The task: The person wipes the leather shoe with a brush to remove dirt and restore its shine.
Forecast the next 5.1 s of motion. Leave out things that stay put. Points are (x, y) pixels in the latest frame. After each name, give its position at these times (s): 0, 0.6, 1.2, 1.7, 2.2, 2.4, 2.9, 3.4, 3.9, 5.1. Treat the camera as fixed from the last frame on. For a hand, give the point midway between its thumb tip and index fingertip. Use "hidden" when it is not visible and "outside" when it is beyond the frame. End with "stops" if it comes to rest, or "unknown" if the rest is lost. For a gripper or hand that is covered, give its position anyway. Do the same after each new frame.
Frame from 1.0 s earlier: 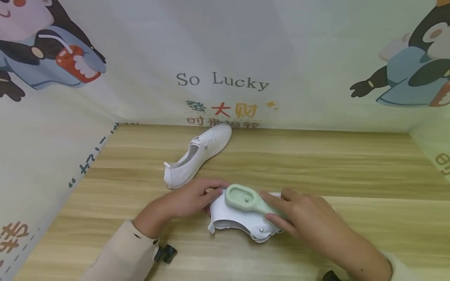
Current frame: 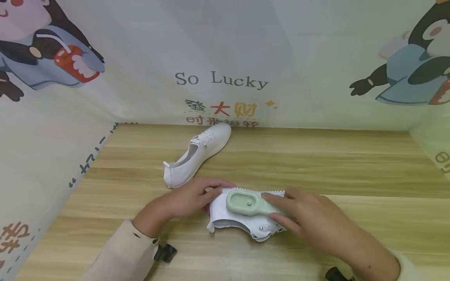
white leather shoe: (252, 219) (252, 199) (251, 214) (251, 220) (251, 217) (252, 213) stops
light green shoe brush: (255, 205) (256, 215) (262, 197) (259, 207) (263, 201) (267, 195) (269, 196) (274, 197) (276, 191) (274, 195)
right hand: (257, 203) (258, 209) (262, 195) (260, 202) (264, 197) (267, 194) (269, 194) (274, 194) (274, 189) (274, 193)

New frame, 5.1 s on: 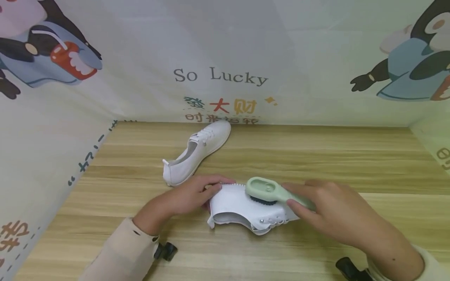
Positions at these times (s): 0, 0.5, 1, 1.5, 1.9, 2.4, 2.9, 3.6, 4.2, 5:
white leather shoe: (253, 208) (253, 208) (254, 209) (256, 208) (256, 209) (252, 215) (253, 214) (261, 208) stops
light green shoe brush: (274, 192) (274, 188) (277, 189) (284, 191) (286, 192) (267, 199) (278, 200) (305, 198) (309, 199) (310, 197)
right hand: (274, 190) (273, 187) (276, 188) (285, 189) (286, 190) (266, 197) (277, 195) (303, 195) stops

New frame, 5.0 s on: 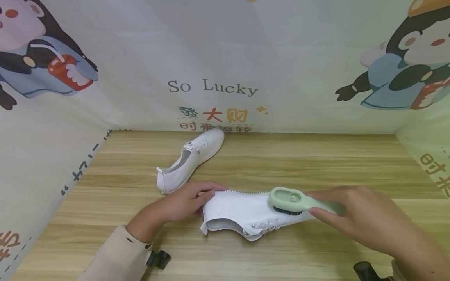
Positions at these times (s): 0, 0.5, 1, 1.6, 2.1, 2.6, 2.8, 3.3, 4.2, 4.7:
white leather shoe: (255, 214) (255, 212) (254, 206) (263, 201) (273, 179) (278, 158) (280, 153) (276, 154) stops
white leather shoe: (191, 161) (191, 161) (191, 161) (191, 161) (191, 161) (191, 161) (191, 161) (191, 161) (190, 163) (188, 179)
light green shoe brush: (300, 202) (293, 198) (291, 205) (273, 250) (281, 248) (292, 247) (293, 247) (292, 245) (287, 247) (288, 247)
left hand: (217, 189) (216, 188) (213, 188) (220, 197) (231, 185) (244, 171) (250, 167) (207, 159) (172, 176) (165, 198)
right hand: (295, 199) (289, 196) (289, 204) (273, 244) (281, 243) (289, 241) (293, 241) (289, 239) (284, 242) (285, 240)

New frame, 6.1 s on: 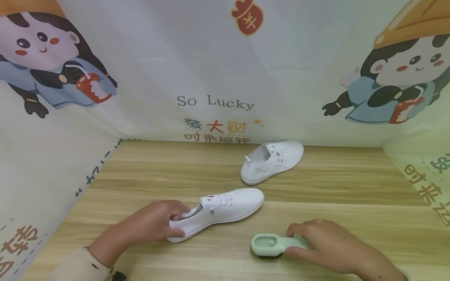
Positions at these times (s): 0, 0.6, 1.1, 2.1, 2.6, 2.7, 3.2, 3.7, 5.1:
white leather shoe: (217, 212) (241, 216) (242, 204) (237, 191) (237, 199) (238, 198) (232, 198) (231, 197) (234, 198)
light green shoe brush: (278, 246) (269, 241) (268, 228) (265, 219) (263, 222) (262, 221) (250, 219) (238, 215) (238, 216)
left hand: (179, 224) (205, 226) (212, 215) (217, 212) (221, 222) (222, 222) (219, 216) stops
right hand: (275, 239) (269, 236) (269, 223) (264, 216) (265, 217) (265, 218) (253, 217) (241, 212) (241, 214)

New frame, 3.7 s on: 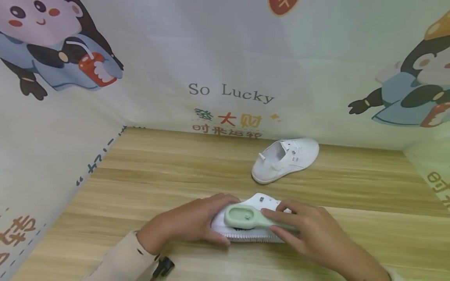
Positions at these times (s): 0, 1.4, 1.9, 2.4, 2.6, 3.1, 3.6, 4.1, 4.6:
white leather shoe: (261, 208) (263, 211) (265, 228) (265, 214) (264, 214) (265, 214) (265, 231) (265, 214) (266, 213)
light green shoe brush: (253, 219) (252, 219) (267, 218) (250, 221) (247, 220) (254, 221) (263, 222) (250, 220) (247, 219)
right hand: (257, 215) (255, 218) (270, 218) (252, 221) (250, 221) (256, 221) (265, 220) (256, 222) (253, 222)

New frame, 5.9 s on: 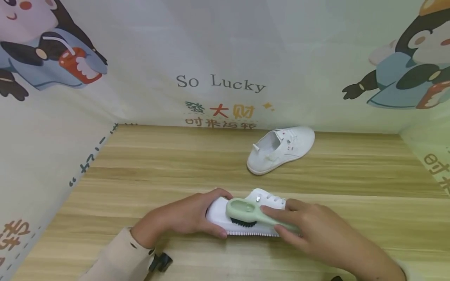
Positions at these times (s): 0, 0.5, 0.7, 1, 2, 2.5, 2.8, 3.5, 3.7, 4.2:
light green shoe brush: (255, 213) (260, 213) (267, 214) (262, 215) (268, 214) (263, 213) (270, 212) (261, 213) (263, 212) (269, 214)
right hand: (260, 213) (265, 213) (272, 213) (267, 214) (274, 214) (268, 212) (275, 210) (267, 213) (269, 213) (274, 213)

